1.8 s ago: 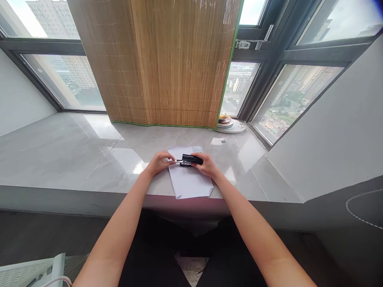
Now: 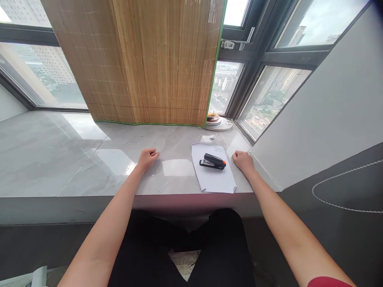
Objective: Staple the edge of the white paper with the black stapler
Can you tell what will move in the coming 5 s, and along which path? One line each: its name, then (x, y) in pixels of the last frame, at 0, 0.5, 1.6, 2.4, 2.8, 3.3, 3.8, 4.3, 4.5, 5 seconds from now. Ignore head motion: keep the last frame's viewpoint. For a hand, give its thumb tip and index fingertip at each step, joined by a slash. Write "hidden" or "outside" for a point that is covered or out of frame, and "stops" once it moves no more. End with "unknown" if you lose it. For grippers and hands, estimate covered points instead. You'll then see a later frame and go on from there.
black stapler: (213, 162) (213, 162) (213, 162) (213, 162) (150, 163) (178, 160) (202, 140) (203, 146) stops
white paper: (213, 171) (213, 171) (213, 171) (213, 171) (152, 174) (178, 171) (177, 167) (177, 169) (178, 168) (181, 172)
strip of staples: (212, 138) (211, 138) (149, 139) stops
left hand: (158, 154)/(151, 157) (128, 159)/(121, 156) (114, 161)/(103, 158) (114, 161)/(104, 158) (115, 161)/(104, 158) (114, 160)/(103, 158) (114, 160)/(103, 158) (171, 145)/(171, 142) (180, 145)/(179, 144) (182, 144)/(183, 142)
right hand: (236, 154)/(235, 158) (211, 143)/(212, 138) (157, 136)/(158, 142) (161, 152)/(162, 155) (149, 168)/(145, 163) (176, 166)/(174, 157) (195, 142)/(196, 136) (198, 146)/(194, 139) (196, 143)/(193, 140) (195, 142)/(191, 140)

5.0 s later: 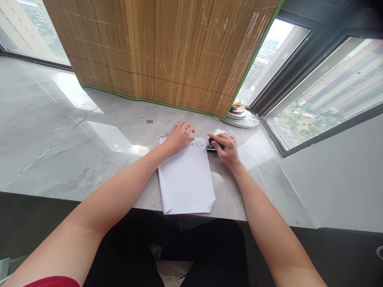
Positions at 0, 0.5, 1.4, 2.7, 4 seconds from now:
left hand: (193, 138)/(194, 136) (199, 159)/(208, 154) stops

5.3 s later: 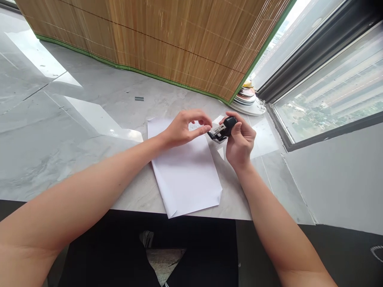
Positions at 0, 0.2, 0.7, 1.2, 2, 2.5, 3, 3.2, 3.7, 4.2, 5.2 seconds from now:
black stapler: (222, 130) (224, 130) (225, 130) (224, 132) (220, 131) (214, 133) (211, 133) (208, 134) (212, 133) (224, 130) (215, 122)
left hand: (216, 129)/(212, 131) (220, 131)/(215, 134) (220, 133)/(216, 134) (218, 133)/(213, 134) (196, 142)/(196, 126) (198, 135)/(201, 129) (203, 148)/(204, 139) (202, 149)/(203, 139) (200, 149)/(203, 133) (199, 148)/(202, 134) (192, 107)/(200, 110)
right hand: (239, 123)/(225, 114) (244, 123)/(226, 112) (245, 122)/(227, 108) (243, 131)/(229, 113) (225, 123)/(216, 119) (215, 127)/(205, 123) (212, 128)/(203, 124) (210, 131)/(199, 126) (211, 135)/(204, 123) (238, 121)/(231, 119) (215, 129)/(208, 127)

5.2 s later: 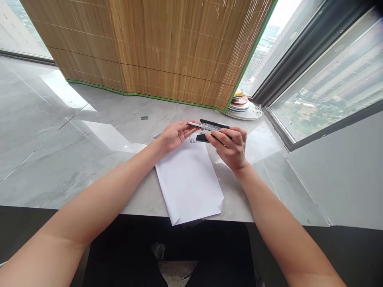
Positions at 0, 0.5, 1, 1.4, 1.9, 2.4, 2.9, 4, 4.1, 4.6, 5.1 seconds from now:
black stapler: (211, 132) (210, 130) (215, 132) (216, 135) (219, 135) (224, 133) (208, 145) (211, 138) (212, 137) (216, 134) (217, 134)
strip of staples: hidden hidden hidden hidden hidden hidden (184, 116) (182, 116) (182, 115) (191, 120) (193, 123)
left hand: (189, 120)/(196, 122) (201, 124)/(196, 127) (187, 123)/(188, 122) (188, 116)/(188, 125) (193, 116)/(190, 126) (190, 111)/(193, 111) (193, 122)/(186, 116) (191, 123)/(190, 117) (190, 121)/(192, 117) (196, 124)/(196, 116) (200, 124)/(199, 119)
right hand: (212, 137)/(206, 136) (211, 135)/(204, 135) (217, 134)/(213, 127) (219, 138)/(218, 129) (223, 140)/(221, 131) (223, 133)/(209, 132) (210, 140)/(200, 143) (215, 138)/(211, 134) (216, 138)/(212, 134) (216, 137)/(216, 130) (215, 138)/(216, 136)

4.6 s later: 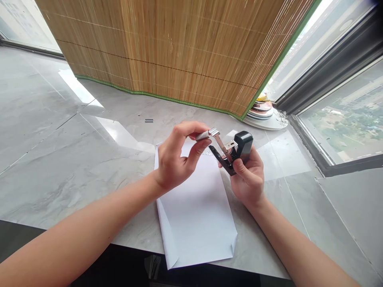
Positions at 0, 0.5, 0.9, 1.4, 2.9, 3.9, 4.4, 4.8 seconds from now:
black stapler: (233, 151) (234, 152) (235, 151) (233, 151) (222, 152) (233, 151) (235, 152) (242, 153)
left hand: (209, 141)/(210, 132) (216, 144)/(216, 138) (215, 142)/(219, 140) (208, 139)/(210, 135) (198, 118)/(196, 122) (203, 124)/(200, 131) (207, 124)/(198, 137) (207, 128)/(199, 137)
right hand: (234, 157)/(234, 146) (233, 158)/(233, 153) (234, 157)/(235, 152) (235, 156)/(231, 150) (230, 157)/(213, 155) (240, 159)/(244, 147) (242, 158)/(247, 145) (247, 157)/(254, 144)

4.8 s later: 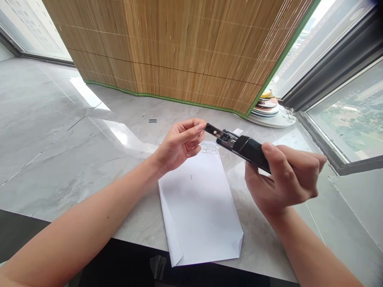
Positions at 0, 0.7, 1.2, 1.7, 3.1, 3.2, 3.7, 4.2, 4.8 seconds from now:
black stapler: (245, 148) (228, 153) (229, 162) (236, 143) (229, 145) (229, 145) (235, 140) (239, 138) (225, 155)
left hand: (209, 124)/(201, 134) (211, 124)/(202, 138) (208, 152)/(195, 152) (196, 143)/(188, 144) (187, 172)/(189, 176) (187, 172)/(189, 177) (178, 164)/(180, 166) unknown
right hand: (251, 154)/(258, 140) (234, 170)/(219, 154) (240, 177)/(217, 154) (238, 164)/(228, 140) (232, 164)/(226, 141) (232, 165)/(225, 141) (237, 158)/(231, 135) (237, 151)/(234, 131) (229, 165)/(222, 141)

